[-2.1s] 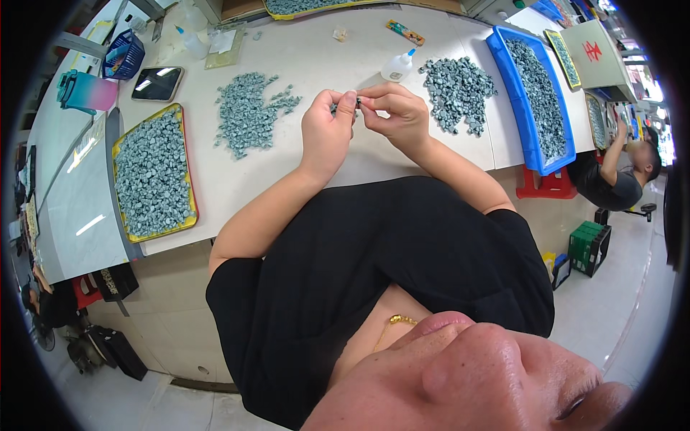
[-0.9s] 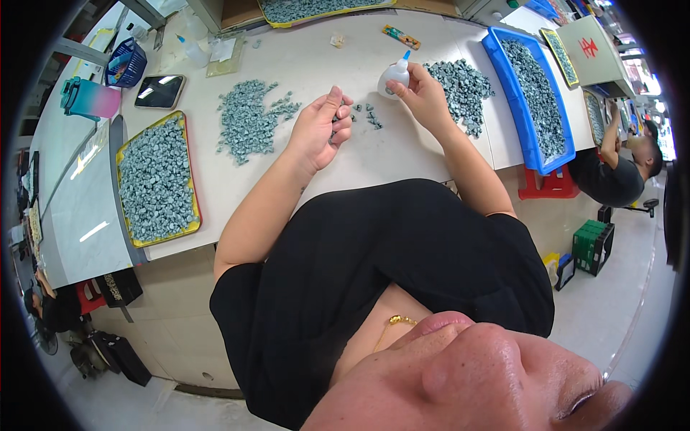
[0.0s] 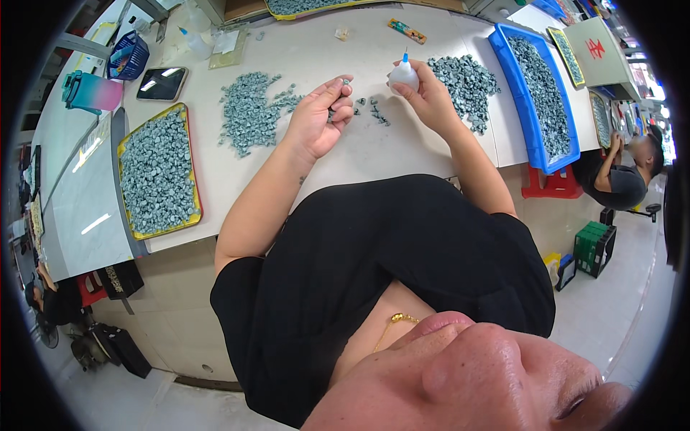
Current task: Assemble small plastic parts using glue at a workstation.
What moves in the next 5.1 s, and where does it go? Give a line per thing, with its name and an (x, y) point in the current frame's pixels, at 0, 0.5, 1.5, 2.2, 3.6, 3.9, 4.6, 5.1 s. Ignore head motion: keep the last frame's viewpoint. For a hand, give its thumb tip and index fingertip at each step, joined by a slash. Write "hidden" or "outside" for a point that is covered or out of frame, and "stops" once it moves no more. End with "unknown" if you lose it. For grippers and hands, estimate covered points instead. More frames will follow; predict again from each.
handful of small grey plastic parts: (331, 113) (333, 111) (339, 107) (334, 118) (339, 112) (340, 112) (341, 119) (347, 120)
left hand: (338, 81)/(347, 83) (385, 111)/(389, 109) (342, 78)/(348, 91) (347, 88)/(356, 81) (344, 86)/(347, 97) (345, 85)/(347, 97) (349, 90)/(350, 101) (355, 94)/(358, 104)
right hand: (394, 85)/(399, 67) (401, 80)/(404, 62) (403, 79)/(403, 63) (393, 94)/(393, 69) (404, 83)/(399, 67) (405, 82)/(400, 68) (400, 72)/(400, 47) (430, 73)/(421, 64)

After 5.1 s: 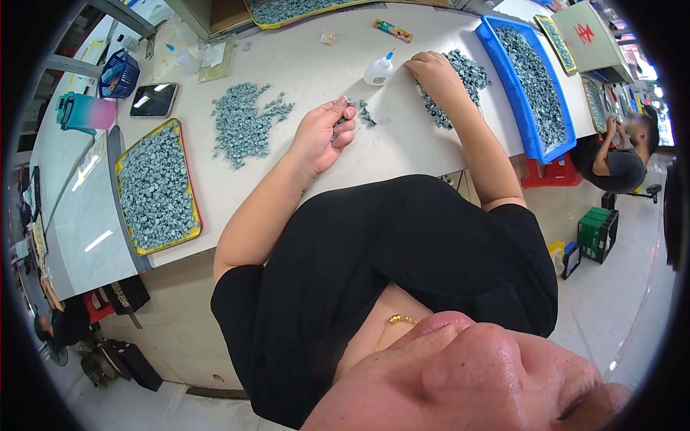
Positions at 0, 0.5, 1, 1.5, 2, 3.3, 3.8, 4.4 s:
left hand: (344, 98)/(348, 108) (344, 97)/(348, 107) (341, 93)/(349, 103) (338, 94)/(347, 102) (337, 94)/(344, 108) (335, 96)/(348, 94) (338, 93)/(352, 92) (343, 96)/(355, 98)
right hand: (418, 71)/(408, 63) (398, 81)/(390, 67) (359, 94)/(352, 86) (362, 102)/(359, 91) (357, 109)/(356, 99) (379, 77)/(387, 57) (377, 84)/(382, 66) (381, 85)/(380, 62)

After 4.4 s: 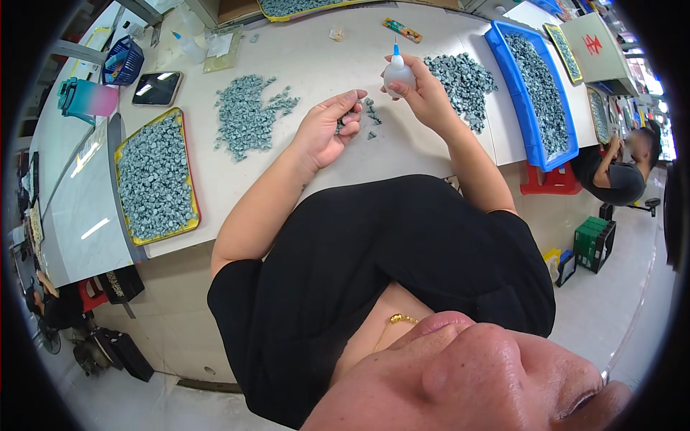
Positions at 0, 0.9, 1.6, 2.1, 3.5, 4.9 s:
white glue bottle with blue nozzle: (398, 77) (397, 80) (388, 78) (405, 62) (391, 70) (391, 70)
left hand: (351, 93)/(363, 95) (338, 84)/(343, 97) (340, 84)/(345, 100) (341, 87)/(348, 100) (348, 90)/(356, 102) (347, 90)/(358, 99)
right hand: (390, 84)/(390, 61) (395, 93)/(394, 67) (402, 80)/(393, 64) (404, 71)/(405, 50) (417, 79)/(410, 71) (367, 101)/(363, 88)

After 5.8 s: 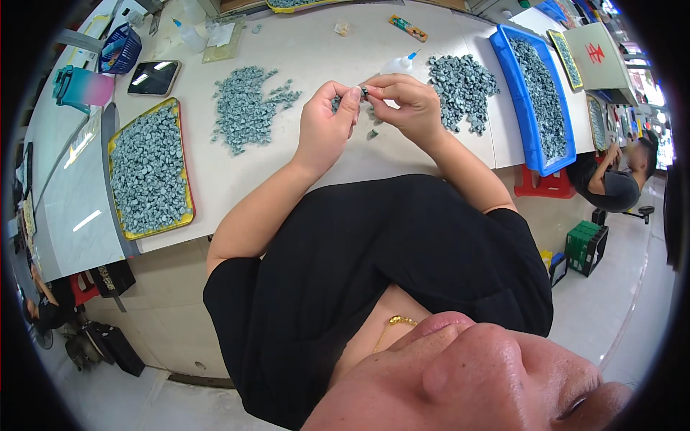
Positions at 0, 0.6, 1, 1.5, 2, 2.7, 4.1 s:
handful of small grey plastic parts: (335, 103) (334, 101) (348, 110) (340, 120) stops
left hand: (357, 91)/(354, 103) (354, 91)/(359, 101) (352, 88)/(365, 93) (353, 85)/(367, 83) (340, 76)/(354, 78) (339, 79)/(353, 88) (346, 86)/(353, 91)
right hand: (370, 100)/(371, 94) (424, 72)/(425, 57) (392, 79)/(402, 56) (385, 90)/(389, 65) (395, 87)/(396, 60) (409, 77)/(402, 64) (418, 75)/(402, 64)

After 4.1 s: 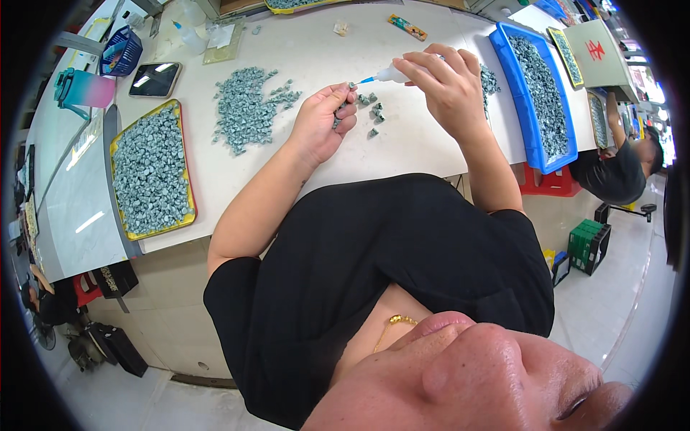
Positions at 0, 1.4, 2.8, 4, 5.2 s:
handful of small grey plastic parts: (337, 117) (341, 118) (328, 108) (314, 102) (338, 116)
left hand: (346, 86)/(353, 90) (352, 92)/(359, 96) (334, 81)/(341, 84) (317, 76)/(322, 77) (341, 82)/(351, 91)
right hand: (417, 74)/(400, 62) (443, 75)/(439, 62) (378, 82)/(376, 74) (367, 106)/(361, 102) (366, 89)/(362, 74)

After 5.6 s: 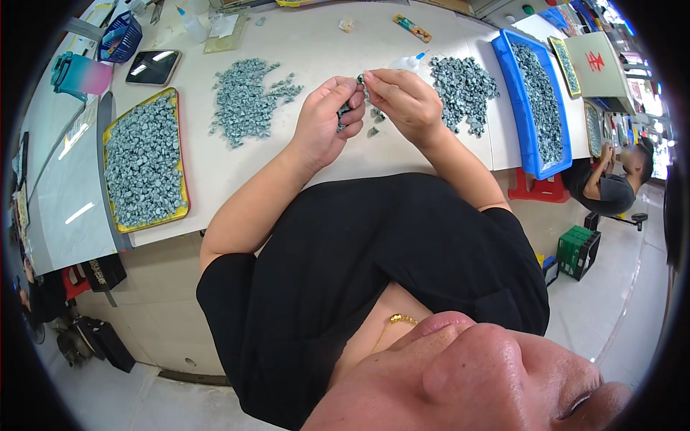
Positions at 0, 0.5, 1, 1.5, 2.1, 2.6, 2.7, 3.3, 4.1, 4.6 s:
handful of small grey plastic parts: (343, 113) (337, 95) (346, 119) (346, 119) (339, 101) (337, 100) (338, 100) (327, 94) (328, 91) (322, 89)
small crumpled beige wad: (346, 24) (346, 24) (346, 24) (346, 24) (346, 24) (346, 24) (346, 24) (346, 24) (349, 27) (338, 73)
left hand: (348, 81)/(355, 90) (355, 86)/(354, 94) (358, 86)/(356, 99) (356, 84)/(358, 95) (360, 89)/(358, 100) (360, 88)/(359, 98) (361, 89)/(359, 98) (349, 80)/(354, 86) (352, 80)/(349, 89) (347, 85)/(343, 87)
right hand: (372, 92)/(369, 75) (371, 93)/(372, 84) (376, 92)/(378, 84) (380, 88)/(380, 80) (376, 95)/(375, 86) (376, 90)/(374, 81) (374, 91)/(374, 84) (413, 64)/(412, 49) (353, 23)/(346, 20) (362, 70)/(346, 63)

